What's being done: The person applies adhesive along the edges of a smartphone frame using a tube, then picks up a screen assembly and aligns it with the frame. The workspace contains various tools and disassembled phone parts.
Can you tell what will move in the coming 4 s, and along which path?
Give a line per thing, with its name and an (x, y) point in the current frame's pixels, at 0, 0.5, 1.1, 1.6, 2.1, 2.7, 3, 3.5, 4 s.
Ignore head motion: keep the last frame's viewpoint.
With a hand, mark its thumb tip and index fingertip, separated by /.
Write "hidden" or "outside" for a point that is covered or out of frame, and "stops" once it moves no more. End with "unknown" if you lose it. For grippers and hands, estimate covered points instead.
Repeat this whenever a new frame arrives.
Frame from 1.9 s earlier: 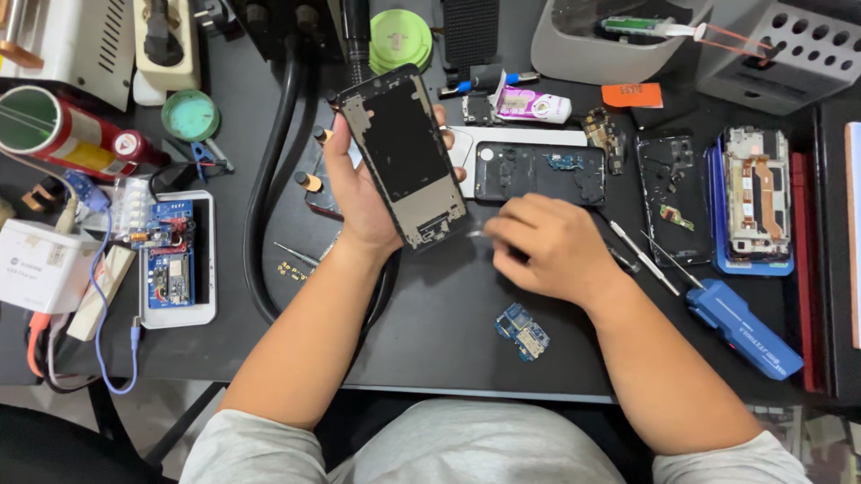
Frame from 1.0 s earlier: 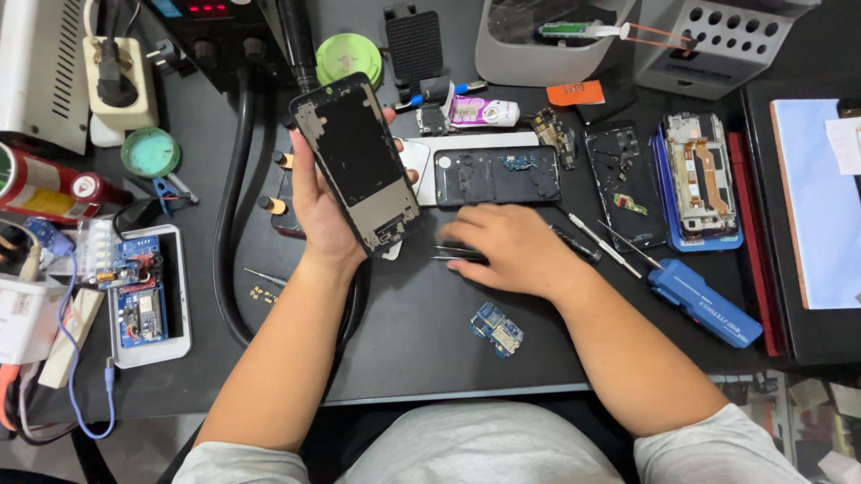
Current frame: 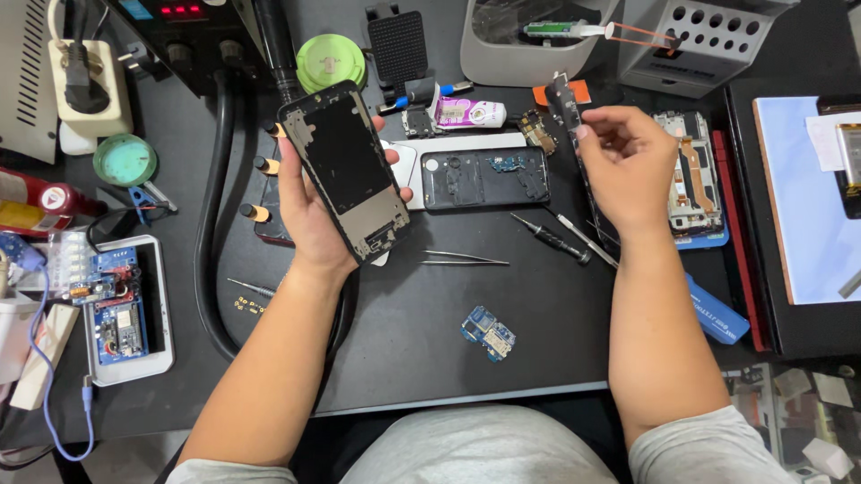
black smartphone frame: (346, 172) (341, 175) (333, 186) (328, 189) (323, 189) (315, 191) (314, 194) (307, 197) (307, 198)
small black plastic phone part: (565, 105) (564, 104) (557, 131) (548, 150) (545, 116) (682, 80) (653, 84) (561, 118) (540, 115)
left hand: (275, 142)/(359, 112) (270, 144)/(354, 112) (260, 159)/(345, 126) (257, 158)/(341, 127) (252, 162)/(336, 128) (239, 166)/(326, 129) (238, 168)/(324, 130) (231, 173)/(319, 134) (234, 174)/(319, 136)
right hand: (581, 131)/(586, 116) (581, 126)/(579, 109) (572, 145)/(570, 135) (562, 154)/(565, 152) (560, 138)/(567, 134) (690, 104)/(694, 103) (669, 104)/(679, 110) (582, 127)/(590, 130) (549, 143)/(560, 144)

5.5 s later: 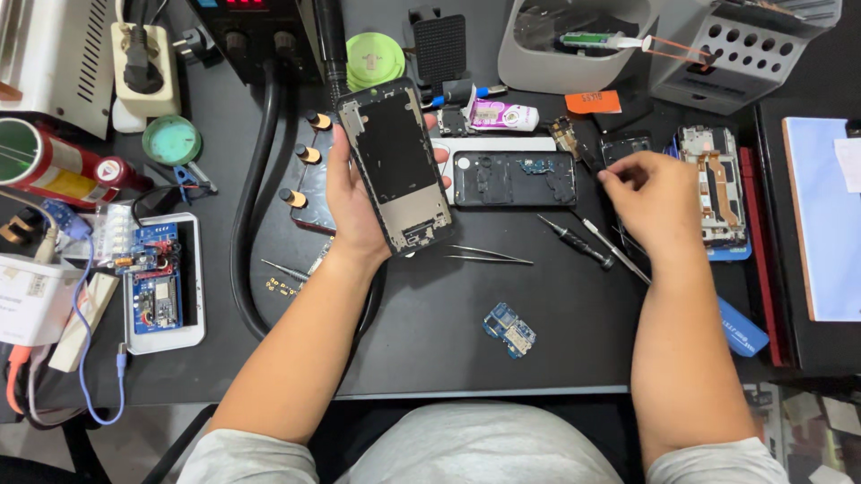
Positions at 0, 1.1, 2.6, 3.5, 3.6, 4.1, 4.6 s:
black smartphone frame: (396, 165) (359, 162) (360, 163) (363, 161) (367, 161) (376, 165) (390, 173)
blue phone circuit board: (510, 329) (510, 329) (510, 329) (520, 250) (519, 199) (499, 175) (499, 175)
left hand: (331, 127)/(413, 107) (289, 126)/(375, 98) (287, 133)/(374, 97) (294, 130)/(380, 97) (296, 131)/(382, 98) (310, 132)/(389, 99) (349, 139)/(397, 106)
right hand: (604, 176)/(614, 171) (597, 174)/(603, 169) (598, 180)/(592, 174) (529, 266)/(526, 243) (525, 215)/(529, 186) (537, 183)/(552, 160) (446, 278)/(474, 215)

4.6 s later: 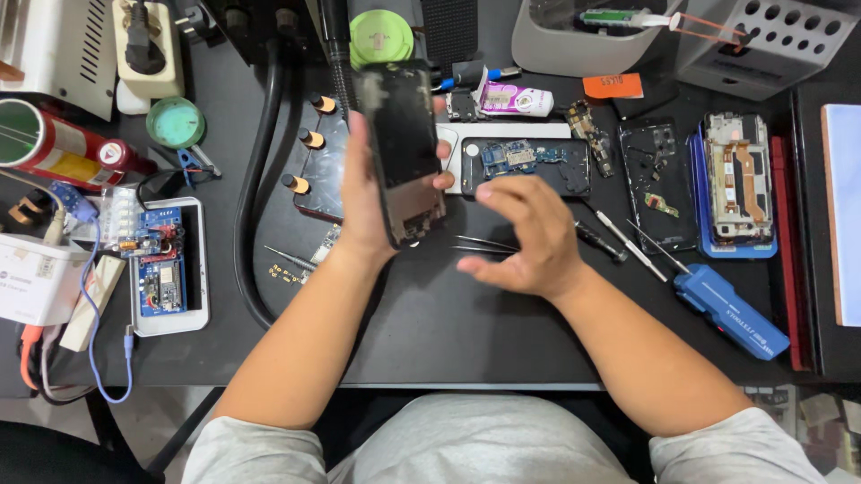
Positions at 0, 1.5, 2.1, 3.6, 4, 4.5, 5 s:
black smartphone frame: (401, 152) (441, 181) (458, 190) (450, 216) stops
white and purple glue tube: (517, 101) (545, 192) (537, 168) (499, 174) (523, 164) (533, 174) (511, 201)
left hand: (359, 116)/(409, 83) (435, 131)/(422, 104) (446, 159)/(431, 115) (435, 131)/(416, 166) (479, 166)/(462, 166) (496, 200)/(483, 179) (489, 201)/(494, 143)
right hand: (456, 260)/(485, 196) (540, 223)/(552, 192) (525, 158)/(523, 125) (499, 181)/(507, 167) (510, 177)/(532, 131) (540, 177)/(555, 124) (527, 178)/(519, 154)

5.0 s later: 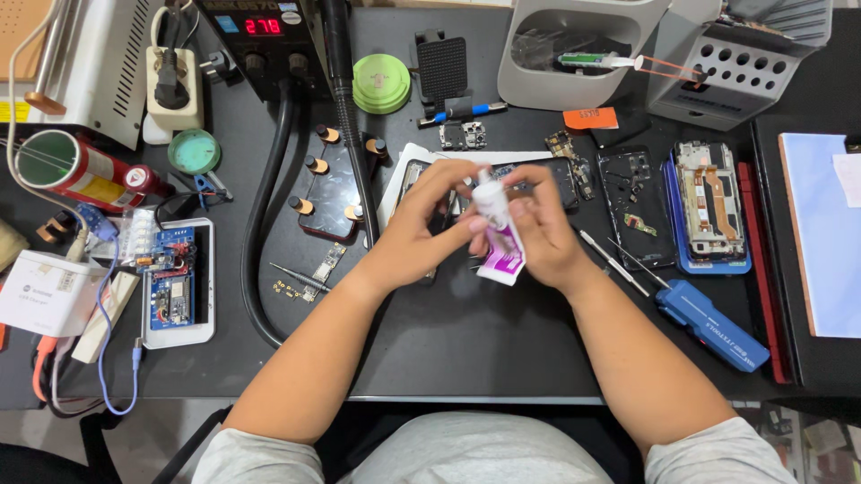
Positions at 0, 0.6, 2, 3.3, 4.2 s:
black smartphone frame: (435, 226) (435, 226) (425, 189) (412, 205) (426, 222)
white and purple glue tube: (498, 229) (466, 198) (513, 196) (535, 174) (498, 210)
left hand: (477, 228)/(481, 176) (460, 192)/(454, 160) (461, 184)/(392, 132) (362, 153)/(435, 129) (398, 166)/(467, 144)
right hand: (513, 208)/(505, 186) (477, 239)/(471, 224) (466, 237)/(501, 176) (513, 194)/(515, 172) (493, 226)/(499, 186)

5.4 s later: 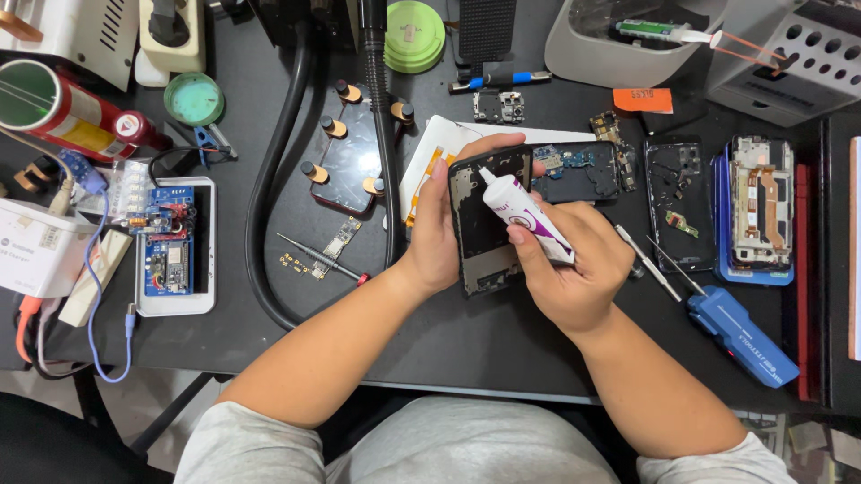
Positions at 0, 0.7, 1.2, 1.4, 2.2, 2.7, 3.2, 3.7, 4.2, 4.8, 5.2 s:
white and purple glue tube: (525, 215) (526, 220) (528, 221) (528, 221) (532, 224) (573, 235) (526, 219) (530, 219) (530, 220) (531, 220) (572, 206)
left hand: (437, 156)/(516, 138) (436, 159)/(517, 139) (439, 161)/(520, 149) (439, 162)/(520, 150) (441, 159)/(524, 147) (435, 157)/(517, 140) (430, 154)/(510, 132) (438, 164)/(516, 145) (441, 164)/(519, 147) (440, 167)/(521, 148) (420, 170)/(510, 138)
right hand: (511, 222)/(534, 200) (514, 225)/(531, 211) (515, 227)/(531, 218) (518, 226)/(531, 218) (520, 225)/(533, 217) (577, 256)/(553, 224) (516, 225)/(521, 215) (518, 224)/(526, 217) (519, 223)/(524, 216) (520, 223)/(526, 218) (560, 212)/(559, 194)

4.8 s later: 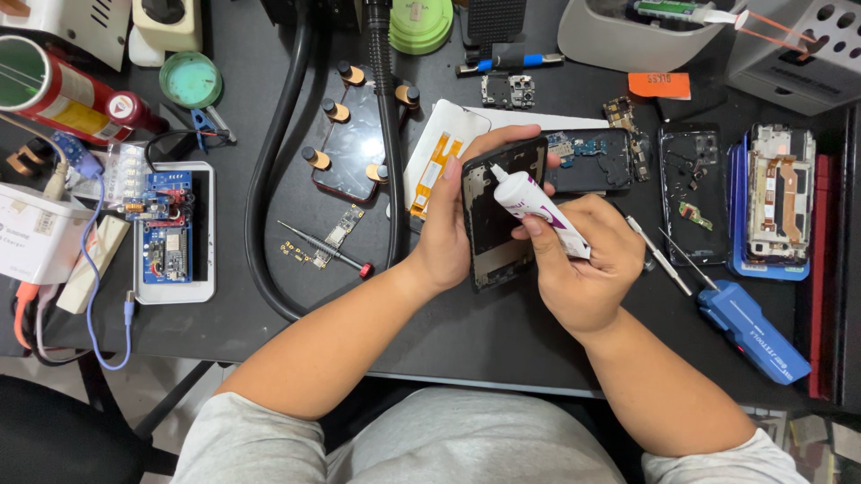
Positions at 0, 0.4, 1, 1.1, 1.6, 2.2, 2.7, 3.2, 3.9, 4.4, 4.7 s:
black smartphone frame: (499, 216) (493, 208) (475, 204) (481, 209) (497, 219) (488, 201) (482, 197) (494, 202) (484, 171) (465, 168) (479, 185)
white and purple glue tube: (538, 211) (580, 197) (559, 163) (563, 164) (570, 156) (585, 166) (581, 162) (567, 169) (534, 177) (512, 197) (530, 188)
left hand: (446, 155)/(529, 137) (425, 158)/(518, 126) (448, 147)/(533, 131) (464, 161)/(541, 133) (502, 205)/(554, 168) (440, 131)/(506, 116) (451, 136)/(512, 130) (513, 188)/(530, 134) (523, 176)/(520, 116) (499, 148)/(501, 99) (521, 169)/(524, 120)
right hand: (527, 214)/(533, 209) (568, 203)/(567, 185) (543, 212)/(555, 181) (546, 212)/(555, 184) (570, 186)/(614, 145) (580, 190)/(597, 156) (578, 211)/(611, 151) (551, 210)/(554, 201) (552, 191)/(544, 165) (521, 223)/(516, 203) (529, 203)/(537, 203)

